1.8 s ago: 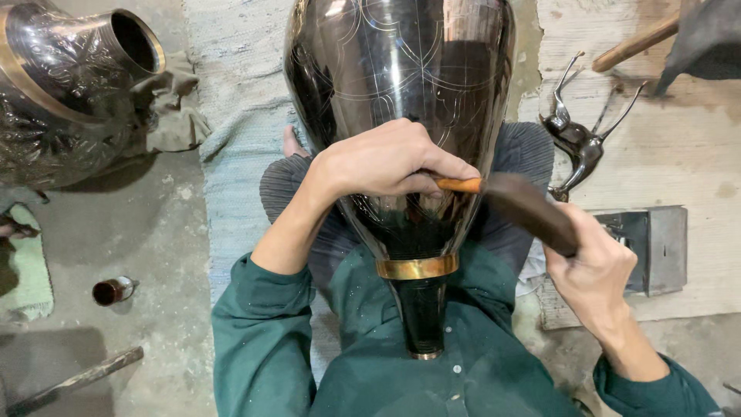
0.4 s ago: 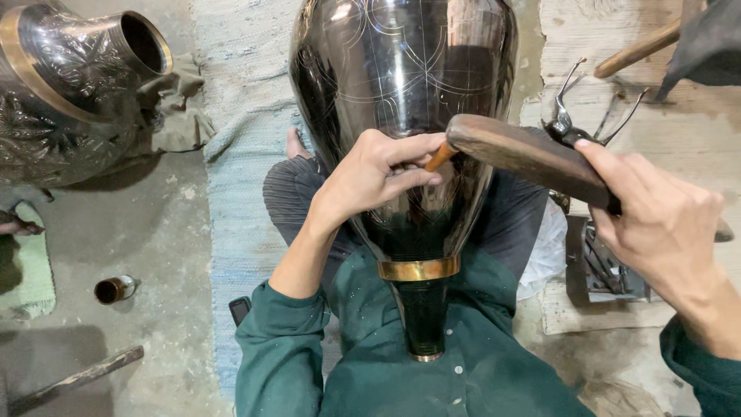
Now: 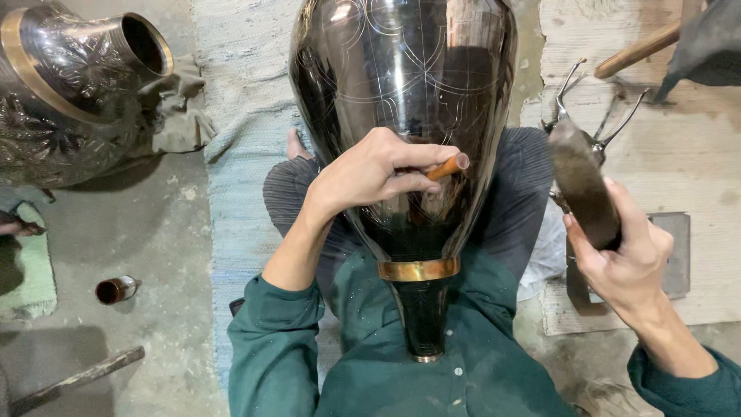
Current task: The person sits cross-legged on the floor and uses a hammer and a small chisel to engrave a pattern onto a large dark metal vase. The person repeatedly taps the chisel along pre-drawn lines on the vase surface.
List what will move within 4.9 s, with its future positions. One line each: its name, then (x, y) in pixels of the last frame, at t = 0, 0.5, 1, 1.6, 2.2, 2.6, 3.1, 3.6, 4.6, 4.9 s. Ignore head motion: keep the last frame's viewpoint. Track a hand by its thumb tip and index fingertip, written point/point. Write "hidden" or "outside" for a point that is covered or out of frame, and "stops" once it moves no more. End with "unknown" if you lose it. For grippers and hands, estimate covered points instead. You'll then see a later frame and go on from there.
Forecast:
small orange-handled chisel: (442, 170) (446, 177) (447, 177) (430, 156) (372, 164) (374, 171) (370, 159) (386, 146) (435, 155) (431, 152)
flat dark wooden mallet stick: (592, 208) (552, 217) (593, 214) (576, 173) (495, 117) (488, 130) (494, 105) (545, 120) (569, 170) (570, 172)
left hand: (434, 188)/(462, 151) (439, 192)/(471, 160) (440, 191)/(471, 160) (431, 177)/(443, 137) (393, 168)/(372, 156) (388, 171)/(363, 155) (394, 163)/(367, 140) (408, 158)/(390, 124) (437, 175)/(452, 133) (435, 174)/(443, 130)
right hand: (568, 216)/(608, 182) (555, 224)/(569, 190) (556, 217)/(584, 190) (571, 190)/(574, 146) (560, 112)/(488, 70) (528, 128)/(448, 67) (540, 109)/(486, 53) (585, 157)/(553, 85) (587, 184)/(585, 135) (591, 194)/(576, 145)

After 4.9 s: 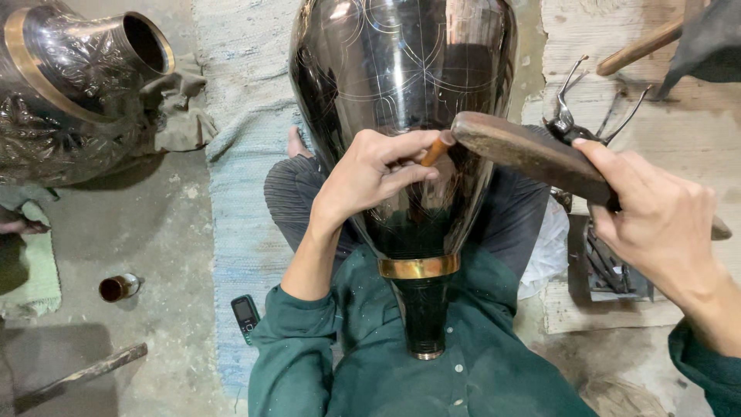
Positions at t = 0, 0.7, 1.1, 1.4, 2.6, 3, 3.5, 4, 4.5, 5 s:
small orange-handled chisel: (433, 153) (439, 164) (412, 156) (393, 162) (396, 164) (397, 158) (431, 166) (451, 188) (391, 167) (392, 170)
flat dark wooden mallet stick: (573, 173) (582, 168) (566, 129) (514, 113) (530, 136) (546, 122) (581, 165) (558, 216) (564, 182) (530, 133)
left hand: (437, 174)/(445, 130) (434, 183)/(453, 146) (421, 173)/(414, 142) (409, 173)/(394, 151) (410, 174)/(400, 154) (412, 171)/(396, 138) (435, 186)/(439, 149) (438, 197)/(467, 170) (412, 175)/(389, 143) (410, 177)/(393, 154)
right hand: (595, 194)/(579, 145) (592, 189)/(585, 138) (585, 156)/(560, 94) (555, 140)/(516, 78) (583, 168)/(530, 98) (579, 144)/(541, 89) (586, 184)/(575, 128) (574, 225)/(587, 190) (582, 206)/(561, 148) (580, 139)/(526, 82)

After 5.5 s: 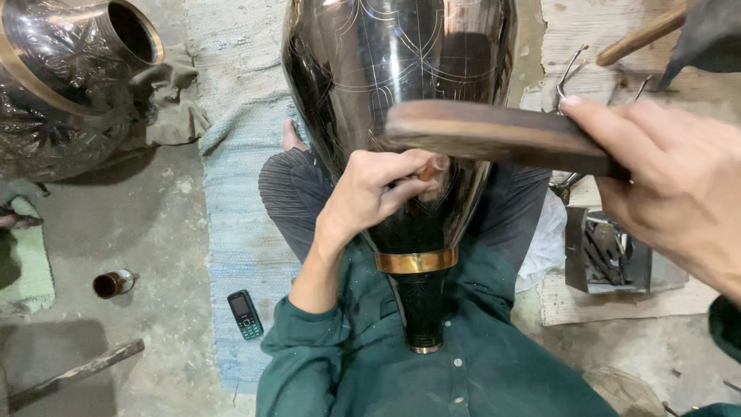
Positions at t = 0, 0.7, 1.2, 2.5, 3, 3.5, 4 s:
small orange-handled chisel: (430, 171) (437, 169) (396, 168) (453, 187) (398, 171) (398, 179) (413, 180)
flat dark wooden mallet stick: (562, 144) (579, 164) (517, 121) (561, 213) (569, 181) (540, 143) (538, 150)
left hand: (431, 184)/(434, 160) (435, 185)/(449, 153) (412, 177)/(399, 157) (445, 202)/(474, 170) (418, 176)/(398, 146) (416, 179)/(401, 160) (427, 187)/(421, 171)
right hand: (603, 163)/(583, 111) (587, 171)/(584, 131) (575, 142)/(516, 82) (572, 217)/(587, 181) (582, 199)/(565, 147) (595, 133)/(542, 93) (596, 155)/(549, 105)

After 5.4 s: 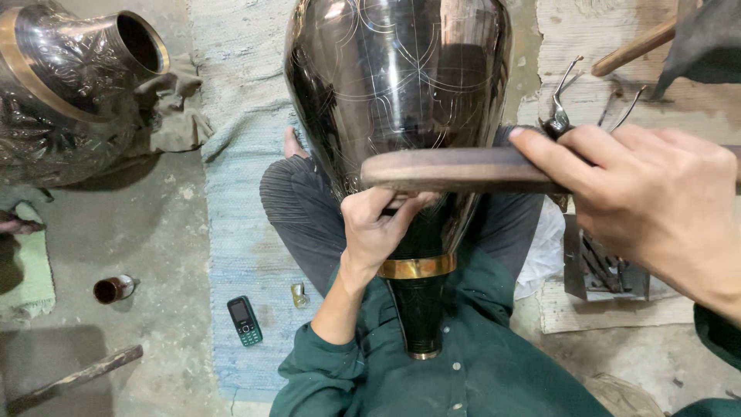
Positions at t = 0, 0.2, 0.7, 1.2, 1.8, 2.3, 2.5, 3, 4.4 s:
small orange-handled chisel: (408, 196) (433, 187) (450, 172) (448, 134) (465, 147) (448, 134) (424, 129) (386, 162) (472, 161)
flat dark wooden mallet stick: (538, 170) (558, 179) (560, 227) (542, 205) (569, 195) (603, 134) (579, 110) (525, 121) (595, 211)
left hand: (425, 194)/(414, 184) (438, 201)/(438, 170) (446, 188)/(460, 157) (448, 155)/(458, 109) (455, 166)/(486, 127) (447, 154)/(458, 105) (431, 148)/(428, 103) (413, 151)/(391, 140) (460, 179)/(489, 150)
right hand: (588, 178)/(528, 133) (596, 205)/(552, 145) (558, 237)/(574, 199) (537, 223)/(551, 181) (570, 209)/(585, 169) (602, 161)/(621, 102) (600, 136)/(576, 74) (586, 118)/(504, 70) (569, 223)/(618, 191)

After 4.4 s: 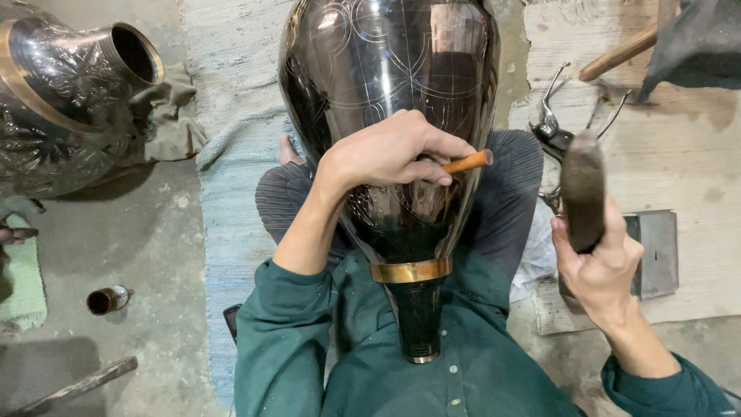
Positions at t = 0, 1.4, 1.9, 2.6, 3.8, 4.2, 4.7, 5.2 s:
small orange-handled chisel: (462, 164) (381, 155) (419, 140) (431, 148) (406, 144) (383, 164) (370, 196) (397, 159)
flat dark wooden mallet stick: (582, 211) (545, 127) (563, 120) (571, 155) (554, 112) (517, 120) (467, 137) (547, 129)
left hand: (450, 182)/(478, 153) (402, 159)/(374, 136) (426, 162)/(422, 117) (432, 171)/(432, 135) (415, 164)/(407, 121) (403, 167)/(383, 148) (392, 178)/(371, 171) (407, 169)/(392, 138)
right hand: (558, 224)/(604, 191) (582, 158)/(544, 94) (588, 137)/(567, 80) (591, 186)/(577, 126) (591, 139)/(561, 75) (585, 119)/(508, 72) (533, 135)/(434, 98) (592, 133)/(545, 94)

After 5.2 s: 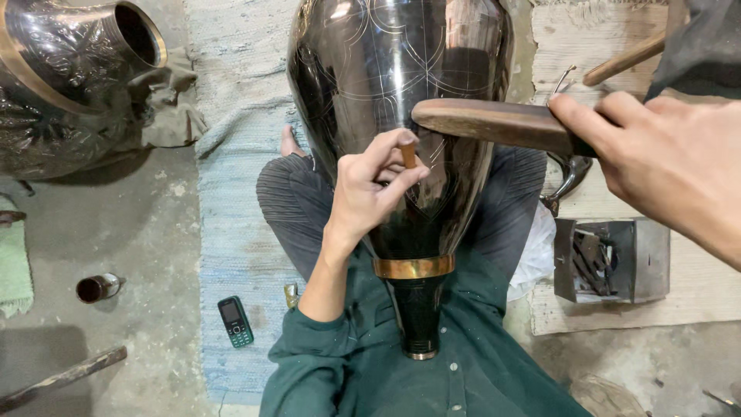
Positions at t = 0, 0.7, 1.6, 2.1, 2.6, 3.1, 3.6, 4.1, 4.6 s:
small orange-handled chisel: (409, 155) (407, 154) (386, 166) (400, 161) (450, 150) (466, 178) (461, 160) (422, 140) (415, 144)
flat dark wooden mallet stick: (562, 131) (552, 133) (523, 118) (526, 123) (592, 175) (565, 228) (594, 215) (561, 193) (568, 137)
left hand: (418, 166)/(405, 133) (419, 164)/(406, 137) (407, 169)/(383, 156) (418, 166)/(403, 153) (447, 177)/(458, 134) (454, 193)/(485, 167) (449, 181)/(475, 146) (434, 163)/(437, 120) (424, 162)/(415, 120)
right hand: (606, 137)/(562, 95) (604, 156)/(552, 97) (566, 117)/(514, 72) (580, 134)/(530, 84) (599, 205)/(604, 148) (561, 222)/(584, 202) (549, 222)/(585, 206) (567, 214)/(571, 167) (596, 166)/(573, 102)

